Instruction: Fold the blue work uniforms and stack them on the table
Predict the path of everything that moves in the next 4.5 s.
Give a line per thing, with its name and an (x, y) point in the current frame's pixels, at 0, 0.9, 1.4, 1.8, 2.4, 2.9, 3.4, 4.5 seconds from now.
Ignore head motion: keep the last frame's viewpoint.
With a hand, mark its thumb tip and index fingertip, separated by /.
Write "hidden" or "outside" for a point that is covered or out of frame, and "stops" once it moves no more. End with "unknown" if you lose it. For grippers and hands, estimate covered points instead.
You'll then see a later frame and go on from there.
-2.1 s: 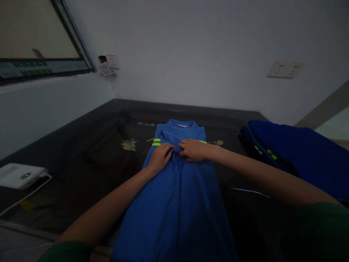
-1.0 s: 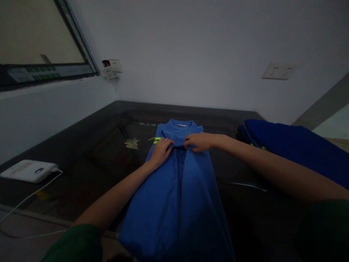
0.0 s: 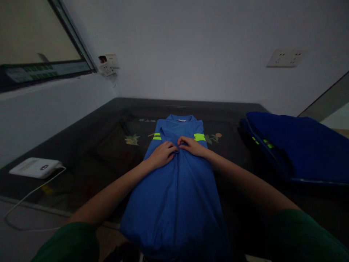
blue work shirt with neon stripes: (177, 180) (177, 179) (178, 188) (177, 191) (178, 193) (178, 190) (178, 194) (178, 197)
right hand: (180, 147)/(178, 146) (179, 146)/(181, 148) (178, 143)/(181, 145) (181, 141)/(184, 143) (186, 152)/(180, 150) (185, 151)/(180, 150) (187, 145)/(185, 145) (188, 146)/(187, 146)

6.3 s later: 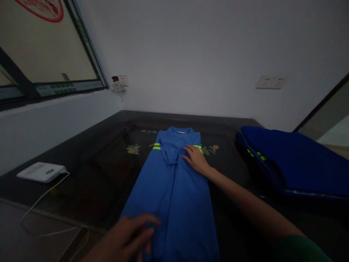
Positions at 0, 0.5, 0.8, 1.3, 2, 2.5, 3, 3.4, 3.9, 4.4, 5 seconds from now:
blue work shirt with neon stripes: (173, 186) (175, 179) (175, 179) (172, 182) (172, 184) (173, 183) (172, 180) stops
left hand: (154, 230)/(162, 229) (181, 157)/(178, 159) (179, 162)/(180, 155) (169, 167)/(174, 161) (171, 168)/(174, 164) (174, 168)/(175, 167) (176, 169)/(179, 166) (176, 171)/(183, 163) (176, 170)/(181, 163) (176, 171)/(181, 163) (173, 167)/(175, 165)
right hand: (184, 156)/(183, 149) (186, 154)/(186, 147) (187, 148)/(189, 143) (181, 158)/(178, 156) (178, 155)/(178, 157) (177, 156)/(178, 156) (178, 151)/(178, 148) (192, 140)/(193, 136) (191, 138)/(193, 136) (186, 141)/(185, 138) (179, 159)/(179, 157)

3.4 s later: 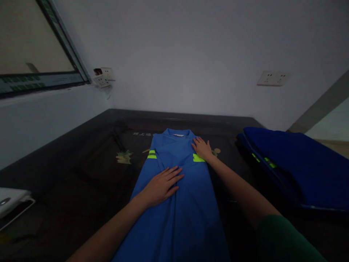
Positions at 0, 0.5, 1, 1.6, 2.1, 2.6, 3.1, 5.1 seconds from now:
blue work shirt with neon stripes: (174, 191) (174, 192) (173, 194) (173, 195) (173, 196) (173, 203) (172, 241) hidden
left hand: (178, 188)/(185, 176) (177, 186)/(182, 175) (176, 187)/(182, 176) (173, 182)/(175, 178) (173, 183)/(176, 181) (174, 185)/(176, 183) outside unknown
right hand: (192, 143)/(192, 139) (191, 142)/(192, 138) (186, 146)/(185, 142) (179, 170)/(179, 167) (178, 169)/(177, 167) (177, 170)/(171, 164) outside unknown

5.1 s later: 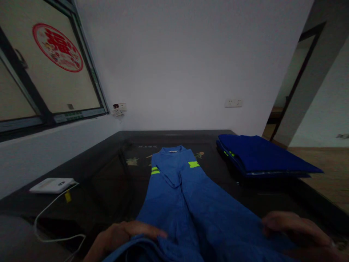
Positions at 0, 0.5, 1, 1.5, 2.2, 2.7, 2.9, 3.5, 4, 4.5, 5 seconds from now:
blue work shirt with neon stripes: hidden (195, 181) (182, 191) (181, 191) (182, 189) (181, 188) (180, 188) (181, 186) (181, 187) (182, 187) (183, 185)

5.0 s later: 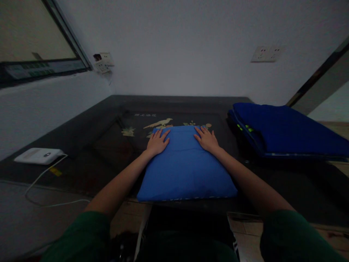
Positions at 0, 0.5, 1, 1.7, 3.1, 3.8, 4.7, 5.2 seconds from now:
blue work shirt with neon stripes: (184, 162) (184, 166) (184, 166) (184, 166) (184, 168) (292, 119) (287, 132) (298, 132)
left hand: (169, 139)/(169, 131) (185, 176)/(186, 158) (172, 192)/(176, 170) (176, 207)/(189, 189) (161, 137)/(161, 133) (248, 84)/(254, 87) unknown
right hand: (194, 135)/(195, 128) (191, 167)/(188, 154) (204, 181)/(202, 165) (202, 197)/(201, 177) (222, 176)/(217, 158) outside/(348, 101) (337, 137)/(332, 132) unknown

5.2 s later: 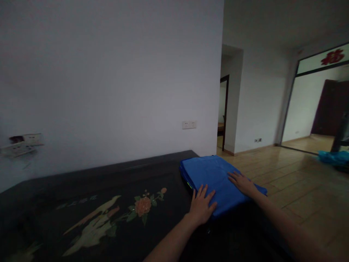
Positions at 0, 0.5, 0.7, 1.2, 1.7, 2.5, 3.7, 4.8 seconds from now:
left hand: (216, 203)/(214, 190) (139, 228)/(142, 225) (128, 242)/(130, 248) (135, 258)/outside (135, 257)/outside (134, 258)/outside stops

